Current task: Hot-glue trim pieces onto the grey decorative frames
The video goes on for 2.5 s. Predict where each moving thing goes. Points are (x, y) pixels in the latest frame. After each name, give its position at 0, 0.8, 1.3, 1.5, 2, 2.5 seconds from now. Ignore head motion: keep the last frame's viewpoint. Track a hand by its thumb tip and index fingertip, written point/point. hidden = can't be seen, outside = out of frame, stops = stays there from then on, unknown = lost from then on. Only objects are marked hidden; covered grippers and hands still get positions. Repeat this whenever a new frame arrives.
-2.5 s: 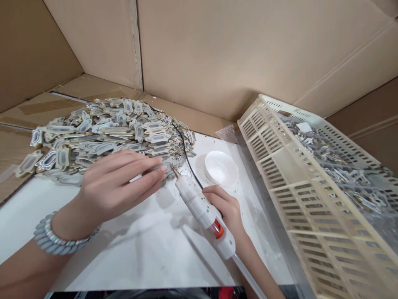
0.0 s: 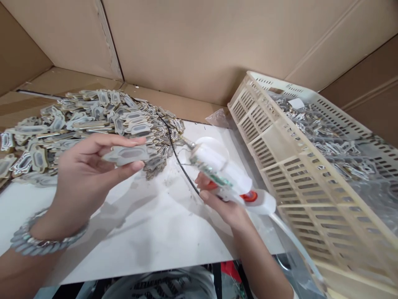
white hot glue gun: (229, 178) (202, 195) (202, 194) (202, 194) (208, 181) (256, 175)
grey decorative frame with translucent insert: (126, 154) (130, 163) (130, 163) (130, 163) (127, 162) (67, 119)
left hand: (143, 161)/(136, 145) (146, 167)/(138, 150) (148, 167)/(138, 149) (145, 166)/(135, 149) (143, 165)/(131, 154) (83, 121)/(52, 106)
right hand: (198, 189)/(200, 190) (182, 195)/(190, 203) (183, 195)/(191, 203) (183, 196)/(190, 202) (187, 188)/(199, 194) (235, 169)/(228, 171)

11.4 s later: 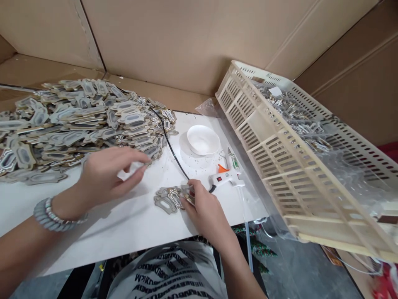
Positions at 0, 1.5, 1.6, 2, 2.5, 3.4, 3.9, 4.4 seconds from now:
bunch of open grey decorative frames: (174, 198) (176, 194) (176, 193) (172, 187) (176, 195) (169, 204) (175, 206) (175, 192)
left hand: (144, 165)/(146, 164) (164, 191)/(168, 190) (162, 187)/(168, 190) (161, 183)/(167, 187) (163, 198)/(168, 195) (159, 195)/(158, 194) (162, 204)/(162, 195) (162, 187)/(156, 184)
right hand: (185, 198)/(184, 187) (191, 208)/(186, 202) (188, 208)/(185, 199) (169, 211)/(165, 199) (189, 206)/(186, 197) (181, 199)/(179, 196) (186, 203)/(186, 205) (180, 195)/(179, 197)

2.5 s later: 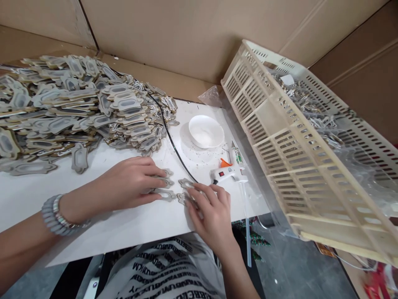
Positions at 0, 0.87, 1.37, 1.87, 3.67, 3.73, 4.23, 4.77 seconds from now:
bunch of open grey decorative frames: (174, 189) (168, 198) (173, 200) (173, 186) (151, 196) stops
thin translucent plastic inserts: hidden hidden hidden hidden hidden hidden (105, 239) (87, 248)
left hand: (161, 192)/(166, 189) (156, 189)/(155, 187) (160, 198)/(159, 189) (159, 181)/(153, 177) (114, 240)/(123, 234) (98, 232)/(105, 223) (81, 271)/(100, 256) (64, 281)/(72, 265)
right hand: (188, 201)/(185, 192) (180, 194)/(177, 190) (185, 197)/(185, 199) (179, 189)/(178, 191) (171, 209)/(165, 201) (141, 224)/(135, 222) (111, 250)/(111, 233) (129, 227)/(128, 216)

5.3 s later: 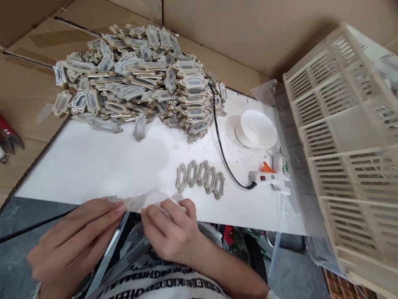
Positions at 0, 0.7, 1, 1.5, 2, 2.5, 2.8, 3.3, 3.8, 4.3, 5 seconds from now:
left hand: (115, 216)/(128, 211) (178, 194)/(187, 192) (179, 190)/(188, 188) (176, 184)/(183, 173) (180, 187)/(182, 173) (177, 188)/(185, 178) (178, 190)/(186, 178) (180, 192)/(183, 176) (175, 192)/(180, 178) stops
right hand: (146, 216)/(146, 219) (199, 173)/(192, 176) (198, 172)/(190, 175) (197, 176)/(193, 172) (218, 185)/(211, 174) (296, 163)/(286, 151) (282, 147)/(275, 138) (245, 134)/(244, 118) (250, 126)/(245, 123) (252, 130)/(245, 121) (270, 115)/(267, 113)

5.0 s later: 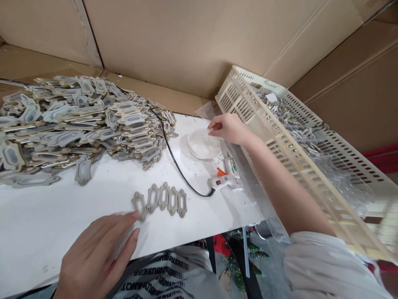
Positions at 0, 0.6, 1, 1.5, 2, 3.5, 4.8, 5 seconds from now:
small stack of translucent white inserts: (210, 133) (197, 123) (99, 200) (99, 205) (99, 205) (107, 251) (93, 259) (124, 240)
left hand: (132, 231)/(137, 216) (128, 240)/(136, 239) (125, 246)/(132, 247) (85, 265)/(92, 265) (64, 260)/(62, 223) (74, 289)/(96, 275) unknown
right hand: (210, 134)/(207, 132) (195, 128)/(197, 126) (102, 202)/(96, 199) (108, 185)/(100, 183) (117, 209)/(102, 193) (124, 230)/(125, 223) (106, 274)/(110, 270) (153, 230)/(148, 232)

